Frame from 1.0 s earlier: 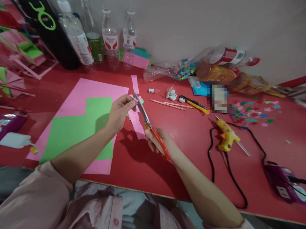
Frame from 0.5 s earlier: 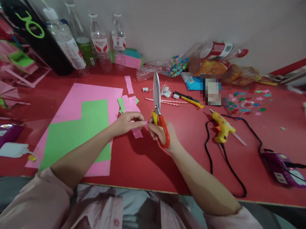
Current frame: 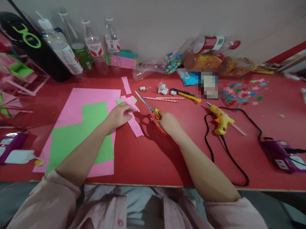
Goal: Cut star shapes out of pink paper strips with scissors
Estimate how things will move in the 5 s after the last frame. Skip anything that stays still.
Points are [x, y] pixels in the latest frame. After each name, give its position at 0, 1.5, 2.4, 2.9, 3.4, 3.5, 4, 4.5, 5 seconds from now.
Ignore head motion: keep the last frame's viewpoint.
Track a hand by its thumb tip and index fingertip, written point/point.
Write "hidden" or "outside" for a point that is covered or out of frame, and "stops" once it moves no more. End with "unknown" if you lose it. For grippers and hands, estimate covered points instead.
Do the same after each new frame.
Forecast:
scissors with red and yellow handles: [153, 113] [156, 110] [179, 99] [158, 108] [161, 108] [161, 108] [148, 119] stops
pink paper strip with drawn stars: [134, 124] [137, 122] [145, 104] [128, 114] [128, 115] [128, 114] [108, 97] [108, 95] [111, 96]
left hand: [131, 115]/[134, 113] [139, 126]/[140, 124] [124, 99]/[129, 104] [138, 119]/[138, 125] [140, 119]/[138, 126] [139, 116]/[138, 125] [127, 101]/[126, 105] [128, 103]/[129, 107] [131, 102]/[131, 107]
right hand: [154, 119]/[156, 120] [147, 117]/[151, 121] [161, 110]/[166, 111] [147, 117]/[151, 118] [148, 115]/[152, 119] [149, 114]/[152, 119] [140, 127]/[151, 130] [139, 127]/[148, 132] [140, 125]/[146, 133]

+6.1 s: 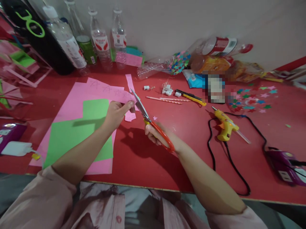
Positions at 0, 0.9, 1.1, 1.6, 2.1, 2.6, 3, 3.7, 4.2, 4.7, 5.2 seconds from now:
pink paper strip with drawn stars: [111, 92] [114, 79] [113, 79] [113, 79] [113, 78] [113, 79] [113, 79] [112, 102] [112, 102] [112, 101] [113, 92]

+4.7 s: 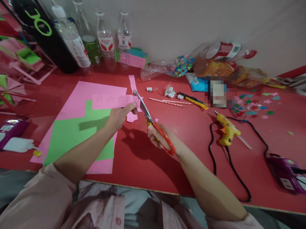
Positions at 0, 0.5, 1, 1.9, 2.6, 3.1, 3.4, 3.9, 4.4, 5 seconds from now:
pink paper strip with drawn stars: [115, 101] [116, 93] [124, 79] [127, 74] [149, 75] [147, 72] stops
left hand: [134, 102]/[134, 112] [134, 101]/[133, 106] [136, 100]/[136, 103] [134, 100]/[134, 103] [131, 98]/[130, 103] stops

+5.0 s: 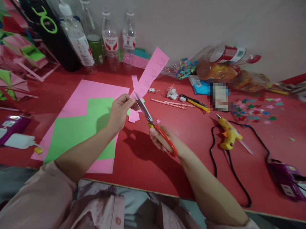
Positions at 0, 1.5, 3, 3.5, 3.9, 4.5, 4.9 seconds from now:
pink paper strip with drawn stars: [151, 72] [143, 71] [127, 74] [128, 75] [128, 74] [129, 72] [149, 73]

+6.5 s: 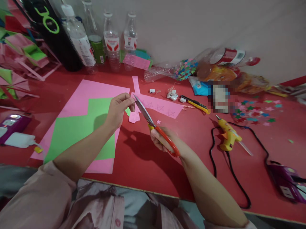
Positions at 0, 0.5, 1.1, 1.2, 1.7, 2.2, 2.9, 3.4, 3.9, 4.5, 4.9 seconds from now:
scissors with red and yellow handles: [153, 125] [153, 125] [153, 125] [153, 125] [153, 125] [151, 124] [151, 124] [150, 124] [150, 124] [150, 124] [159, 117]
pink paper strip with drawn stars: [158, 105] [158, 107] [157, 107] [158, 107] [157, 106] [154, 83] [156, 84] [155, 81] [157, 81] [151, 88] [144, 99]
left hand: [135, 99]/[130, 105] [133, 99]/[131, 104] [132, 99]/[132, 104] [132, 99]/[132, 104] [133, 99]/[131, 104] [135, 101]/[134, 106] [135, 99]/[134, 108] [135, 100]/[134, 107] [135, 100]/[134, 106] [136, 100]/[133, 107] [129, 103]/[128, 108]
right hand: [148, 128]/[156, 140] [148, 128]/[156, 140] [148, 129]/[157, 140] [148, 129]/[157, 140] [148, 128]/[156, 139] [147, 127]/[152, 139] [147, 127]/[152, 139] [145, 127]/[152, 139] [145, 128]/[150, 139] [144, 128]/[151, 138] [154, 119]/[156, 131]

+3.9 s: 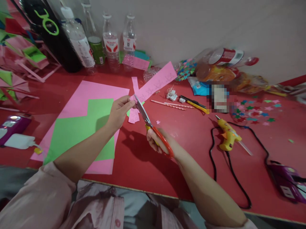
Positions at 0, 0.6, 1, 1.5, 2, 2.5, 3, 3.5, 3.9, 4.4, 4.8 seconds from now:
scissors with red and yellow handles: [149, 125] [150, 124] [159, 117] [159, 118] [168, 117] [154, 123] stops
pink paper strip with drawn stars: [156, 82] [150, 88] [143, 99] stops
small pink paper star: hidden [133, 98] [130, 102] [147, 131] [153, 123] [138, 102] [135, 100] stops
left hand: [135, 101]/[134, 107] [135, 101]/[132, 108] [128, 104]/[128, 108] [146, 133]/[142, 136] [152, 127]/[149, 130] [136, 106]/[133, 108] [135, 103]/[134, 106] stops
right hand: [144, 128]/[150, 139] [143, 128]/[151, 138] [153, 119]/[155, 132] [149, 128]/[153, 132] [154, 122]/[157, 126] [148, 131]/[154, 136] [145, 132]/[153, 140] [147, 131]/[153, 141] [147, 131]/[153, 141] [148, 128]/[155, 139] [147, 128]/[156, 139]

